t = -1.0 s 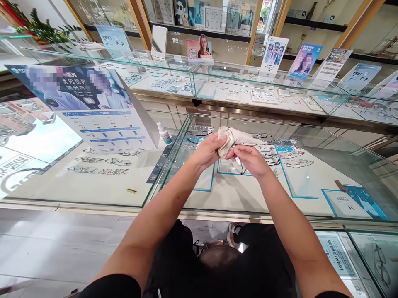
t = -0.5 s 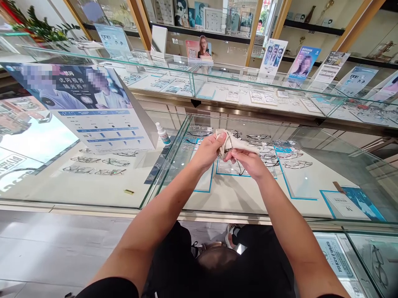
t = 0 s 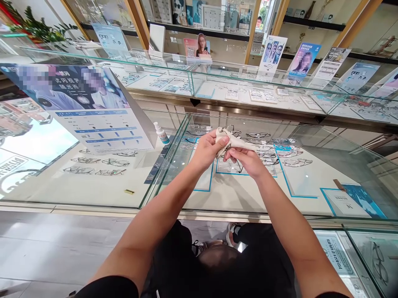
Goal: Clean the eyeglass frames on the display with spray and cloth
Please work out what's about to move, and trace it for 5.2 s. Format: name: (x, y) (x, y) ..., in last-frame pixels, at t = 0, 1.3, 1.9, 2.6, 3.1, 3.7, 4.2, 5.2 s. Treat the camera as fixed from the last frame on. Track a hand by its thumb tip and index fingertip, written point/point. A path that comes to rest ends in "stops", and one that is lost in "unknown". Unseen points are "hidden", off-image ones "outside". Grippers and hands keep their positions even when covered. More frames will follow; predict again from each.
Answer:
beige cleaning cloth: (226, 139) (224, 139) (223, 141) (219, 139) (221, 140) (223, 139) (220, 135) (235, 153)
thin dark-framed eyeglasses: (232, 156) (230, 154) (229, 154) (229, 152) (227, 154) (229, 154) (241, 141) (243, 136)
left hand: (231, 138)/(229, 143) (230, 137)/(229, 146) (229, 135)/(227, 146) (225, 131)/(226, 145) (226, 131)/(227, 147) (230, 136)/(228, 145) (217, 124)/(223, 131) (239, 146)/(242, 152)
right hand: (229, 151)/(226, 157) (229, 151)/(226, 156) (227, 152)/(224, 158) (229, 150)/(225, 156) (226, 153)/(222, 156) (228, 151)/(224, 153) (243, 140)/(236, 145) (241, 138)/(234, 141)

